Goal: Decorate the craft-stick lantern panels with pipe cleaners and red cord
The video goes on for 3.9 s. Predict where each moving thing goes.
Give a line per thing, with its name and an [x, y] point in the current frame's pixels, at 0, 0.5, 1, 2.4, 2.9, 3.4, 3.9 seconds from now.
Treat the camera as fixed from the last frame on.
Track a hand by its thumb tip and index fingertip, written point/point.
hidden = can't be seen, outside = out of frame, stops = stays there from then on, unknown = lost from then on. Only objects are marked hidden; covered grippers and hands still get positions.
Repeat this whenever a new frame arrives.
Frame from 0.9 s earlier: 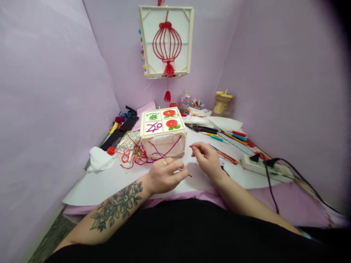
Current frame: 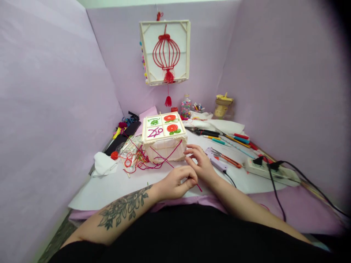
magenta-red cord: [169, 164] [169, 164] [164, 149] [164, 150] [164, 150] [163, 151] [165, 153]
left hand: [198, 180]/[194, 186] [203, 187]/[198, 191] [173, 153]/[174, 153] [175, 155]/[177, 157] [176, 154]/[177, 157] [175, 155]/[177, 156] [179, 159]/[181, 159]
right hand: [187, 157]/[184, 154] [187, 158]/[185, 153] [195, 155]/[198, 159] [193, 156]/[191, 155] [191, 154]/[196, 158] unknown

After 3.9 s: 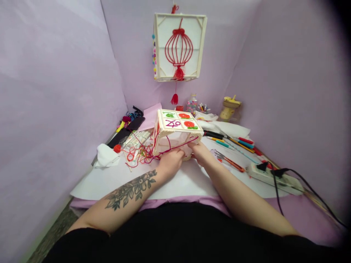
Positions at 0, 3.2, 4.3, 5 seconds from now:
lilac hot glue gun: [202, 167] [202, 167] [228, 151] [228, 149]
right hand: [187, 143]/[184, 140] [208, 148]/[209, 135] [233, 159]/[227, 153] [221, 164]/[218, 158]

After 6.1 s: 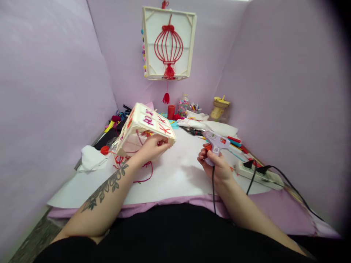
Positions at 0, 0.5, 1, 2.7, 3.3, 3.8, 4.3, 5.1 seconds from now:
craft-stick lantern with four-square decorated panels: [144, 131] [147, 134] [177, 135] [173, 134] [177, 132] [173, 131] stops
magenta-red cord: [144, 171] [148, 169] [162, 154] [164, 172] stops
lilac hot glue gun: [216, 144] [216, 144] [230, 147] [211, 149] [215, 169] [186, 162] [185, 162] [199, 169]
left hand: [170, 145]/[168, 147] [170, 142]/[168, 144] [186, 160]/[185, 164] [156, 143]/[157, 141] [160, 134]/[162, 116] [150, 124]/[152, 118] [147, 126]/[152, 127] [148, 130]/[151, 133]
right hand: [207, 151]/[207, 147] [207, 152]/[206, 147] [218, 151]/[219, 149] [196, 151]/[197, 149] [207, 179]/[207, 170] [188, 169]/[183, 166] [187, 169]/[181, 166] [194, 176]/[197, 176]

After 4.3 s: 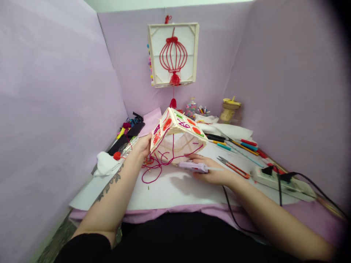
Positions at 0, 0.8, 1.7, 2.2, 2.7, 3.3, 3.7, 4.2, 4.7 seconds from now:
craft-stick lantern with four-square decorated panels: [177, 136] [179, 135] [182, 139] [186, 144] [188, 144] [188, 145] [188, 144] [186, 142] [185, 141]
lilac hot glue gun: [194, 167] [201, 175] [194, 178] stops
left hand: [155, 132]/[160, 132] [156, 136]/[159, 139] [156, 136]/[160, 133] [160, 138]/[164, 134] stops
right hand: [197, 175]/[190, 172] [204, 183]/[207, 183] [199, 179]/[193, 169] [194, 178]/[195, 177] unknown

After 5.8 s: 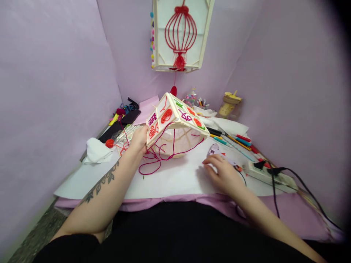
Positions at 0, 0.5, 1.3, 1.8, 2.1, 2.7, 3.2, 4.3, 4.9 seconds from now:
craft-stick lantern with four-square decorated panels: [176, 126] [177, 126] [177, 127] [176, 126] [176, 126] [176, 126] [177, 125] [184, 131] [189, 135]
magenta-red cord: [160, 158] [171, 164] [178, 167] [182, 176] [174, 168] [178, 166] [177, 163] [174, 167] [176, 169]
left hand: [150, 128]/[151, 128] [151, 127]/[153, 128] [151, 128]/[153, 128] [151, 128]/[153, 128] [151, 128]/[152, 128] [151, 128]/[153, 129] [152, 127]/[153, 128] [158, 127]/[163, 122] [161, 127]/[165, 122]
right hand: [206, 165]/[202, 164] [194, 175]/[186, 179] [230, 169]/[198, 166] [200, 176]/[200, 177] [189, 173]/[191, 171] [202, 185]/[201, 187] [195, 163]/[193, 164] [185, 160]/[184, 159] [182, 159]/[181, 151]

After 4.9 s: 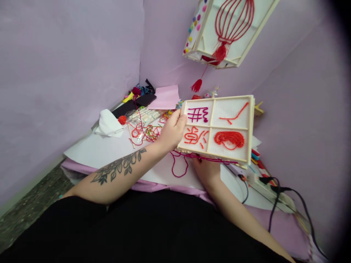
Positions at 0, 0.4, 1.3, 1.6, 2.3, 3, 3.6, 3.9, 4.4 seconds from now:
craft-stick lantern with four-square decorated panels: [216, 131] [215, 129] [214, 128] [214, 129] [217, 133] [216, 132] [204, 119] [202, 117] [201, 115]
magenta-red cord: [185, 161] [185, 161] [185, 161] [185, 160] [185, 161] [186, 161] [198, 164] stops
left hand: [188, 115]/[192, 111] [188, 115]/[191, 112] [188, 114]/[192, 110] [187, 114]/[192, 111] [188, 116]/[193, 111] [189, 116]/[193, 111] [178, 113]/[181, 111] stops
right hand: [193, 153]/[193, 146] [194, 154]/[192, 144] [188, 156]/[189, 152] [189, 156]/[190, 150] [190, 156]/[188, 143] [191, 155]/[187, 144] [218, 180]/[208, 174] [225, 185]/[221, 178] [228, 191]/[226, 183]

